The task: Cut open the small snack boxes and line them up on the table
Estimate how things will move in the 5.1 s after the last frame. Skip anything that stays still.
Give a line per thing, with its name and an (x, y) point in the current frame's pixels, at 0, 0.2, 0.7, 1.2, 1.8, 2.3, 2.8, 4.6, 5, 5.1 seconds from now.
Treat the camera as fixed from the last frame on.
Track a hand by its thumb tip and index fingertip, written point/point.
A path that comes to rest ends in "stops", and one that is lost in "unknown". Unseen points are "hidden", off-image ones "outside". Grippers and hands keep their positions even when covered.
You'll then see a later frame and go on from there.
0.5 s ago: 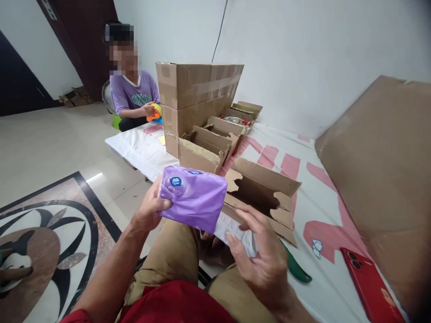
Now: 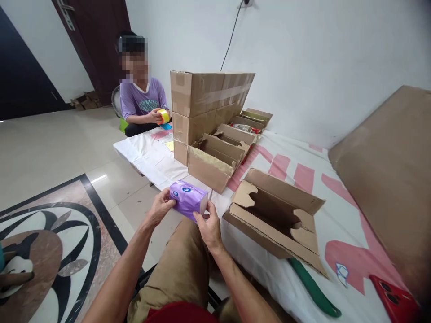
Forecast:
purple tissue pack: (188, 199) (197, 181) (201, 181) (200, 182) (201, 181) (207, 174) (208, 173) hidden hidden hidden
small open cardboard box: (275, 220) (275, 220) (275, 220) (275, 220) (275, 220) (275, 220) (275, 220) hidden (197, 174) (197, 173)
left hand: (175, 200)/(180, 189) (186, 186)/(188, 176) (193, 186)/(190, 178) (200, 194)/(189, 177) (202, 193)/(191, 176) (209, 184)/(198, 169) (206, 188)/(200, 171) unknown
right hand: (195, 209)/(202, 198) (201, 196)/(208, 187) (206, 196)/(208, 189) (201, 225)/(196, 214) (203, 225)/(197, 216) (203, 224)/(197, 216) (205, 233)/(196, 228) (213, 217)/(212, 206) (214, 219)/(210, 211) (214, 219)/(210, 212)

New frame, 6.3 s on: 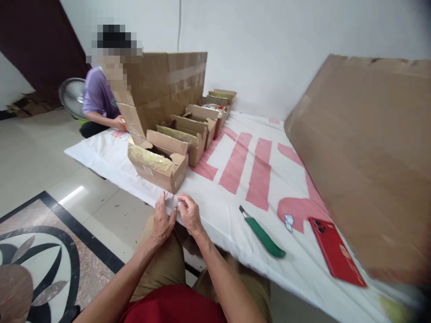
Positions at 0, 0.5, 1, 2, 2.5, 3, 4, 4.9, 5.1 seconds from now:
green utility knife: (262, 234) (262, 234) (253, 227) (256, 207) stops
left hand: (172, 207)/(164, 194) (174, 213)/(176, 206) (170, 215)/(174, 209) (171, 215)/(175, 208) (171, 215)/(175, 208) (170, 215)/(174, 208) (170, 214)/(174, 209) (197, 209)/(202, 202) (204, 209)/(205, 199)
right hand: (179, 205)/(173, 200) (215, 221)/(210, 213) (257, 236)/(256, 228) (219, 215)/(221, 204) (218, 217)/(220, 206) (217, 217)/(220, 205) (216, 217)/(219, 206) (215, 221)/(217, 208) (214, 225)/(216, 210)

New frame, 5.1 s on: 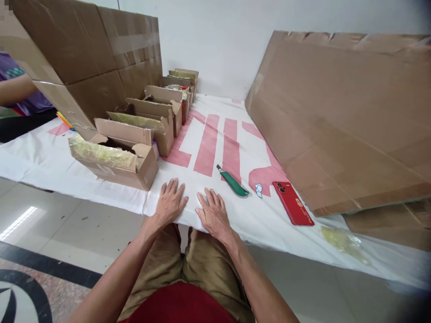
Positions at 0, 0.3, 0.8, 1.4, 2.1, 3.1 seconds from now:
green utility knife: (232, 182) (232, 182) (235, 186) (273, 207) (259, 201) (259, 201)
left hand: (185, 196)/(184, 185) (184, 205)/(183, 191) (184, 205)/(183, 192) (184, 204)/(183, 191) (182, 213)/(182, 200) (138, 178)/(113, 171)
right hand: (197, 208)/(197, 194) (213, 203)/(211, 196) (240, 197)/(238, 187) (269, 214)/(276, 209) (192, 210)/(189, 198) (195, 210)/(191, 199)

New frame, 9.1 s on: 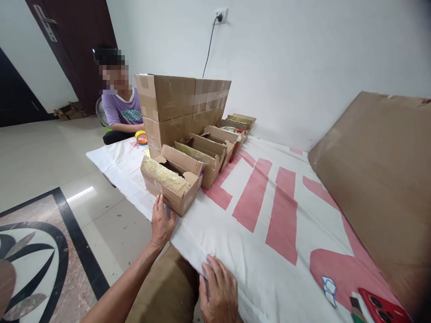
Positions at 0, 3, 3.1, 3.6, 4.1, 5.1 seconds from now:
small cardboard box with yellow tape: hidden (118, 171) (114, 171) (126, 174) (133, 221) (237, 238)
left hand: (170, 211)/(163, 194) (119, 181)/(122, 183) (113, 183)/(116, 182) unknown
right hand: (206, 273)/(202, 264) (176, 248)/(175, 236) (157, 235)/(155, 221) (128, 207)/(140, 188) (145, 263)/(167, 229) outside

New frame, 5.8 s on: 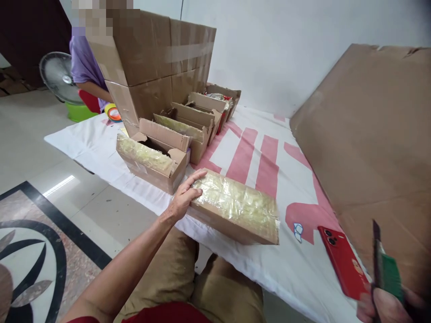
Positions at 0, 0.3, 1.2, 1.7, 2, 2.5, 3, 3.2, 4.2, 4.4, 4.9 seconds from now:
green utility knife: hidden hidden (236, 196) (264, 206) (287, 210) (292, 219) (286, 224) (300, 227) (357, 237) (313, 251) (298, 276)
left hand: (200, 190)/(205, 172) (200, 193)/(207, 174) (198, 195)/(206, 174) (196, 195)/(204, 176) (197, 195)/(204, 177) (196, 195)/(203, 175) (196, 196)/(203, 175) (196, 195)/(203, 175) (197, 194)/(203, 174) (199, 190)/(199, 170) (200, 196)/(197, 186)

